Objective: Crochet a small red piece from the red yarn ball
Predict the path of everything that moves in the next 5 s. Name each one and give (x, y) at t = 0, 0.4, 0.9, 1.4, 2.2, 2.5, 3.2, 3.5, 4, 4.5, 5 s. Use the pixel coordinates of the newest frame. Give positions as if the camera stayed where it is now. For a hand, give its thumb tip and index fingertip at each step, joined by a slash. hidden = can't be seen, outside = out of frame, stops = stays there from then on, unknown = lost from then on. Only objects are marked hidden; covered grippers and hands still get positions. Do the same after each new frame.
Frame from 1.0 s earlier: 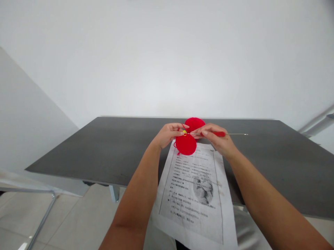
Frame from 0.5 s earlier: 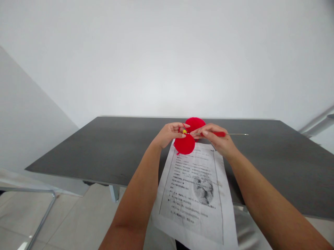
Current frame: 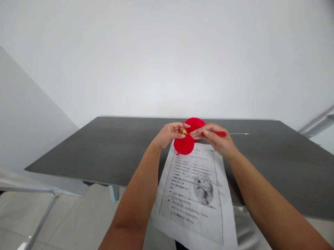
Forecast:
red crochet piece with yellow marker: (184, 144) (185, 144) (188, 145) (188, 140) (188, 140) (189, 141) (190, 142) (190, 141) (191, 142) (189, 143) (188, 142)
red-handled crochet hook: (218, 134) (218, 134) (212, 137) (214, 135) (212, 136) (210, 137) (209, 137) (212, 136) (214, 135) stops
left hand: (187, 138)/(190, 127) (187, 138)/(191, 127) (189, 138)/(191, 130) (190, 137)/(187, 132) (190, 136)/(186, 134) (191, 137)/(187, 135) (192, 138)/(186, 136) (192, 137)/(189, 131) (193, 138)/(190, 119) (192, 138)/(192, 119) (190, 134)/(191, 120)
right hand: (204, 131)/(199, 133) (204, 132)/(199, 132) (197, 134)/(192, 135) (199, 131)/(194, 131) (197, 133)/(193, 132) (196, 133)/(192, 133) (195, 134)/(190, 133) (197, 131)/(193, 131) (199, 131)/(196, 131) stops

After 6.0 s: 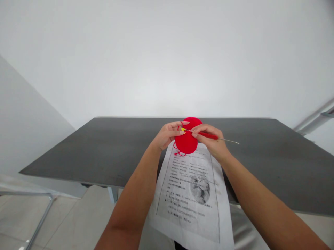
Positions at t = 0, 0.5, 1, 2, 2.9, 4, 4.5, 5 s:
right hand: (193, 135)/(194, 134) (193, 135)/(194, 136) (192, 136)/(192, 137) (191, 136)/(192, 137) (192, 136)/(192, 137) (192, 137)/(192, 138) (191, 139)/(190, 140) (193, 136)/(191, 135)

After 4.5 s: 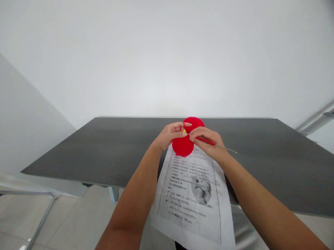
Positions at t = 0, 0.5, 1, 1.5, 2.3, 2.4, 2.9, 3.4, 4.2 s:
red-handled crochet hook: (207, 141) (209, 138) (211, 132) (210, 136) (214, 133) (215, 133) (215, 136) (207, 143) (203, 143)
left hand: (187, 134)/(191, 125) (186, 134)/(188, 124) (184, 135)/(187, 125) (185, 136)/(188, 126) (185, 137)/(188, 127) (185, 138)/(188, 127) (185, 138)/(187, 128) (184, 134)/(184, 126) (187, 133)/(185, 122)
right hand: (192, 139)/(191, 140) (194, 136)/(192, 136) (198, 131)/(197, 130) (194, 136)/(196, 135) (199, 133)/(198, 133) (199, 134)/(198, 133) (197, 137)/(196, 137) (192, 139)/(187, 138) (191, 139)/(187, 136)

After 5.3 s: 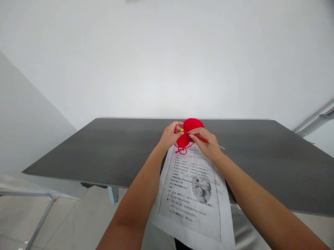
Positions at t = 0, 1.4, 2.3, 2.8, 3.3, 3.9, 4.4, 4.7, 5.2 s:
red crochet piece with yellow marker: (183, 140) (182, 140) (186, 142) (184, 144) (178, 144) (174, 141) (172, 144) (169, 145) (178, 146)
red-handled crochet hook: (203, 140) (211, 132) (199, 144) (201, 144) (206, 144) (208, 144) (210, 138) (211, 136) (213, 132)
left hand: (183, 133)/(184, 125) (187, 135)/(185, 127) (193, 135)/(191, 122) (187, 138)/(192, 128) (183, 140)/(191, 130) (181, 136)/(189, 128) (180, 139)/(187, 132) (178, 140)/(184, 135) (186, 141)/(185, 137)
right hand: (192, 136)/(189, 136) (196, 130)/(196, 132) (188, 137)/(187, 137) (190, 138)/(186, 137) (190, 139)/(188, 139) (192, 139)/(189, 138) (193, 135)/(189, 136) (194, 137)/(191, 137) (195, 131)/(193, 134)

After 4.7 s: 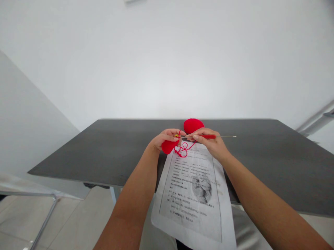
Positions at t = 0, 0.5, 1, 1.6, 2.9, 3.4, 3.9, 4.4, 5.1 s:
red crochet piece with yellow marker: (170, 145) (179, 147) (184, 145) (181, 144) (180, 165) (178, 167) (176, 166) (185, 157) (173, 151)
red-handled crochet hook: (209, 136) (211, 132) (211, 131) (203, 146) (197, 164) stops
left hand: (178, 141)/(185, 136) (186, 142)/(185, 138) (190, 139)/(184, 139) (181, 135)/(176, 140) (177, 157)/(176, 162) (174, 154)/(173, 160) (173, 159)/(172, 164) (180, 147)/(179, 154) (171, 142)/(169, 147)
right hand: (193, 137)/(191, 137) (195, 132)/(193, 135) (202, 126)/(201, 127) (190, 139)/(190, 145) (199, 180)/(203, 168) (209, 167)/(206, 159) (207, 164)/(202, 158) (201, 157)/(198, 148) (195, 161)/(199, 148)

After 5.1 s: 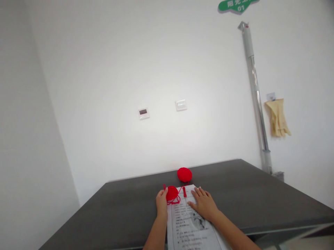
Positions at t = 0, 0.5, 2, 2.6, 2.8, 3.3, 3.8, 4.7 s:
red crochet piece with yellow marker: (172, 193) (182, 196) (204, 180) (185, 192) (185, 192) (186, 194) (187, 198) (187, 192)
right hand: (189, 200)/(192, 190) (185, 184)/(182, 190) (204, 180)/(203, 179) (187, 184)/(188, 191) (188, 183)/(187, 190) (186, 185)/(185, 191) (185, 187)/(186, 194) (188, 182)/(189, 191)

